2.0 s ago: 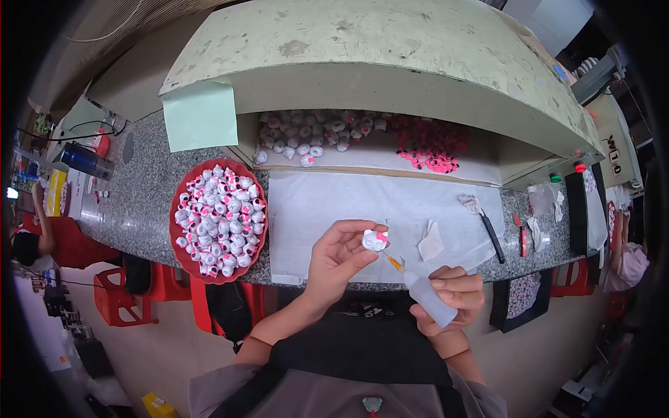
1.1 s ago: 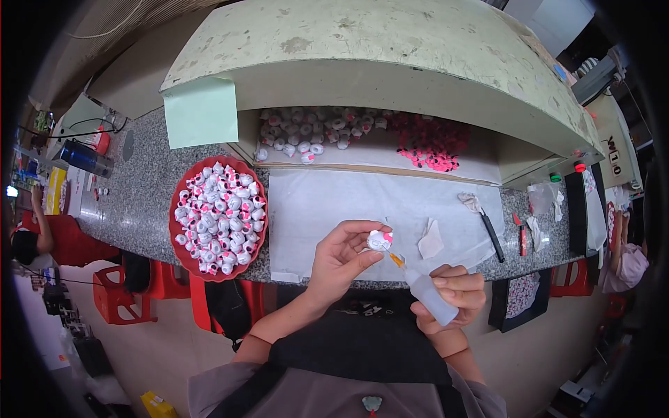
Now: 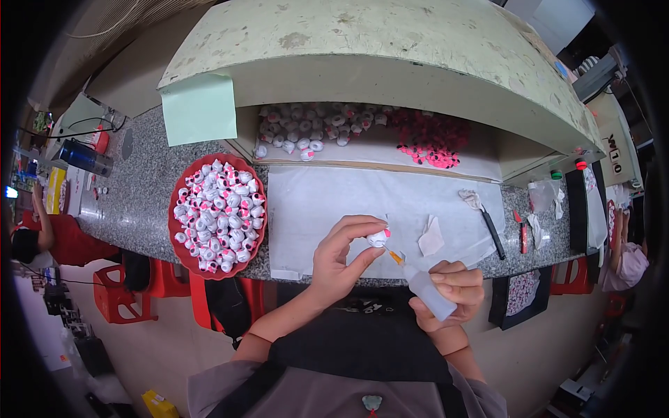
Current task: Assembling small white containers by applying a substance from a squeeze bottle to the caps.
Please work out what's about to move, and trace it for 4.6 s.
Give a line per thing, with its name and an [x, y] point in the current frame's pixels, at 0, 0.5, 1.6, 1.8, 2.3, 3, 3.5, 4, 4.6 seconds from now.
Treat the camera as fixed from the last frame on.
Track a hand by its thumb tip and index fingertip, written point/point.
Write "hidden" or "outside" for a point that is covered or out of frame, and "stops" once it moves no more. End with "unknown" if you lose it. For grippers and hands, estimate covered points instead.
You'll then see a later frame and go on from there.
translucent squeeze bottle with orange nozzle: [430, 293] [436, 190] [432, 196] [419, 222] [408, 251] [430, 251] [427, 244] [423, 252] [425, 261]
small white and pink plastic container: [377, 238] [313, 200] [380, 225] [379, 224] [374, 218] [379, 225] [384, 233] [387, 248] [388, 257]
small pink and black cap piece: hidden hidden [394, 199] [390, 222] [390, 232] [390, 248] [386, 240] [392, 252] [393, 259]
left hand: [381, 253]/[381, 230] [320, 215]/[308, 189] [379, 238]/[378, 217] [381, 240]/[378, 214] [375, 232]/[370, 207] [378, 239]/[377, 213] [381, 247]/[384, 227] [381, 261]/[388, 240] [384, 266]/[388, 250]
right hand: [403, 303]/[441, 290] [423, 197]/[432, 183] [407, 198]/[409, 194] [395, 219]/[396, 214] [387, 243]/[388, 239] [395, 258]/[403, 248] [395, 243]/[399, 240] [388, 262]/[392, 231] [388, 269]/[392, 251]

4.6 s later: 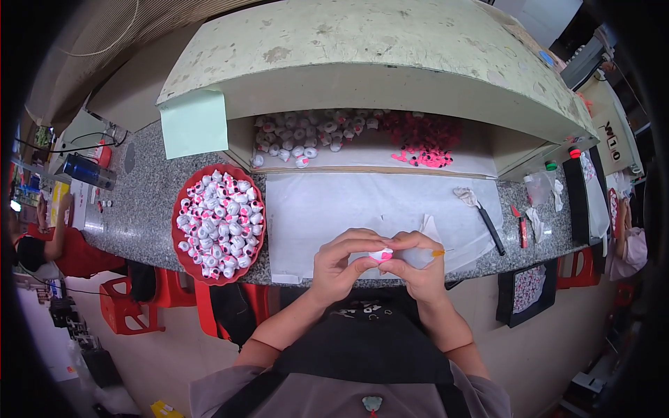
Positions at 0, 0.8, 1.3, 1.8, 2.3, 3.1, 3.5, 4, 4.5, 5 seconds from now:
translucent squeeze bottle with orange nozzle: [417, 257] [414, 253] [402, 247] [440, 242] [452, 247] [425, 296] [420, 296] [423, 298] [421, 299] [415, 299]
small white and pink plastic container: hidden hidden hidden hidden [368, 211] [367, 236] [369, 239] [369, 241] stops
left hand: [376, 263]/[380, 247] [372, 266]/[378, 252] [239, 229]/[230, 217] [349, 139]/[355, 129] [362, 204]/[372, 197] [366, 255]/[364, 222] [369, 256]/[364, 221] [368, 258]/[361, 220] [374, 260]/[365, 221] [372, 257]/[366, 227]
right hand: [381, 266]/[385, 249] [384, 268]/[391, 250] [383, 254]/[385, 222] [434, 251]/[438, 233] [442, 256]/[451, 237] [395, 307]/[435, 290] [390, 307]/[429, 293] [396, 307]/[430, 293] [395, 309]/[430, 293] [389, 308]/[423, 295]

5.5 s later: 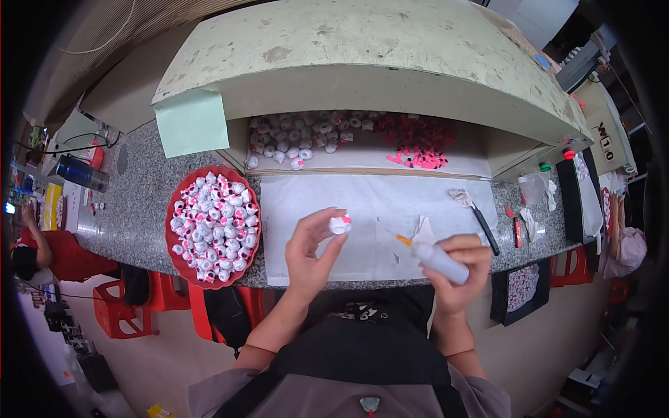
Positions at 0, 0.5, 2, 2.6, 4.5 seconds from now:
translucent squeeze bottle with orange nozzle: [440, 262] [399, 172] [411, 245] [403, 254] [440, 245]
small white and pink plastic container: [340, 225] [303, 210] [368, 238] [374, 252] hidden
left hand: [343, 239]/[330, 213] [307, 223]/[296, 200] [367, 251]/[366, 232] [367, 264]/[372, 245] [362, 166]/[357, 156]
right hand: [419, 268]/[450, 254] [401, 177]/[400, 166] [382, 250]/[388, 247] [373, 265]/[379, 245] [436, 255]/[437, 231]

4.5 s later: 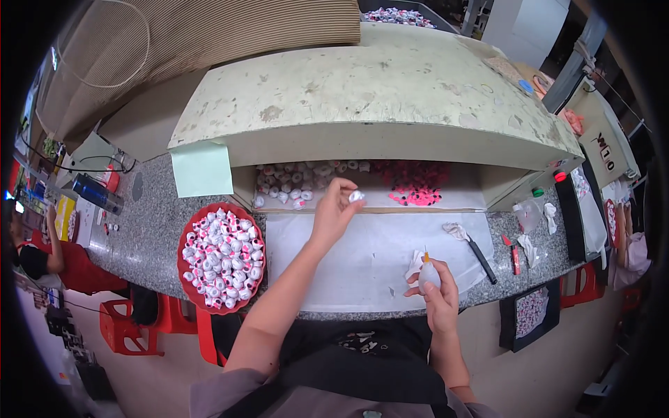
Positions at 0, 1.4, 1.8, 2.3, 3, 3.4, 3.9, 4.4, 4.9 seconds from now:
translucent squeeze bottle with orange nozzle: [429, 276] [410, 324] [413, 321] [411, 321] [415, 320] [411, 322] [405, 321] [412, 310] [404, 207]
small white and pink plastic container: [355, 196] [368, 278] [366, 278] [370, 277] [371, 277] [371, 281] [368, 281] [352, 272] [293, 238]
left hand: [357, 204]/[352, 195] [368, 294]/[364, 267] [367, 293]/[363, 267] [370, 292]/[367, 267] [372, 293]/[368, 267] [374, 295]/[369, 271] [371, 293]/[368, 272] [356, 284]/[350, 266] [298, 250]/[285, 233]
right hand: [425, 285]/[426, 262] [388, 336]/[419, 318] [391, 331]/[421, 316] [385, 330]/[417, 317] [391, 328]/[423, 314] [388, 331]/[420, 316] [383, 331]/[413, 316] [385, 315]/[413, 303] [401, 211]/[403, 200]

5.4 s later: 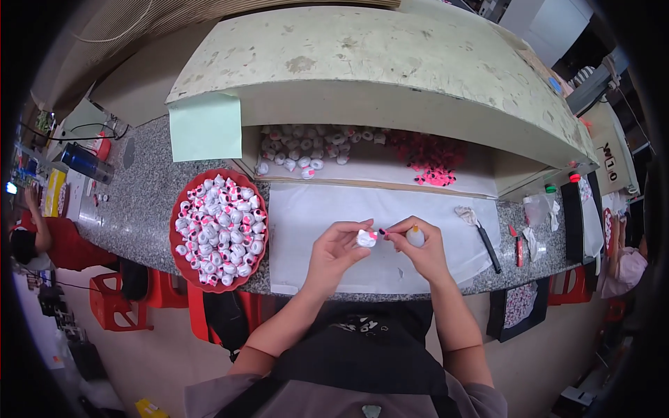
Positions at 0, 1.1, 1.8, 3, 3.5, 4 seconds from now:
translucent squeeze bottle with orange nozzle: [415, 237] [416, 269] [414, 284] [408, 284] [387, 279] [388, 354]
small white and pink plastic container: [367, 238] [377, 259] [381, 280] [376, 285] [354, 277] [342, 365]
small pink and black cap piece: [383, 232] [381, 265] [385, 284] [380, 288] [358, 280] [346, 373]
left hand: [368, 253]/[363, 228] [375, 273]/[374, 252] [375, 290]/[378, 274] [367, 295]/[370, 280] [349, 285]/[351, 269] [331, 371]/[335, 363]
right hand: [392, 237]/[392, 233] [386, 269]/[395, 264] [382, 292]/[388, 274] [377, 294]/[383, 280] [358, 286]/[361, 270] [343, 373]/[340, 358]

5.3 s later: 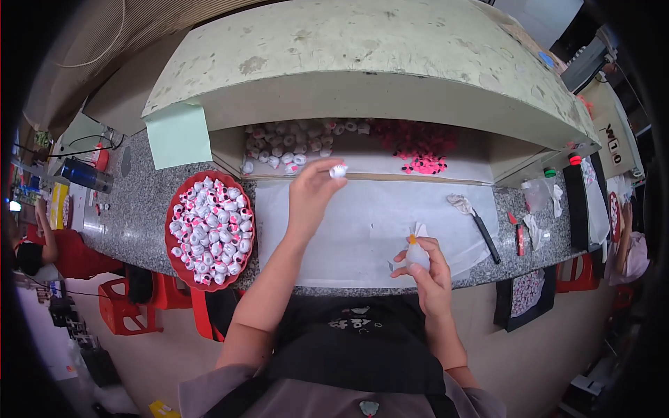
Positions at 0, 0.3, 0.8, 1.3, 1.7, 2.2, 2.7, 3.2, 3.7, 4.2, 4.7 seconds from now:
translucent squeeze bottle with orange nozzle: [417, 257] [429, 260] [411, 303] [403, 307] [405, 309] [401, 309] [405, 306] [433, 180] [419, 168] [403, 208] [388, 233]
small white and pink plastic container: [338, 171] [358, 231] [352, 249] [354, 252] [356, 254] [359, 258] [358, 254] [298, 216] [309, 221] [340, 226] [346, 239]
small pink and black cap piece: hidden hidden hidden hidden hidden hidden hidden hidden hidden [371, 204] [357, 234]
left hand: [340, 182]/[337, 165] [354, 243]/[354, 225] [351, 264]/[347, 235] unknown
right hand: [413, 267]/[412, 244] [421, 272]/[433, 253] [383, 313]/[425, 295] [373, 316]/[410, 302] [375, 318]/[411, 305] [377, 316]/[413, 306] [379, 315]/[415, 301] [420, 184]/[426, 173] [413, 173]/[422, 165] [384, 212]/[384, 210] [361, 236]/[364, 232]

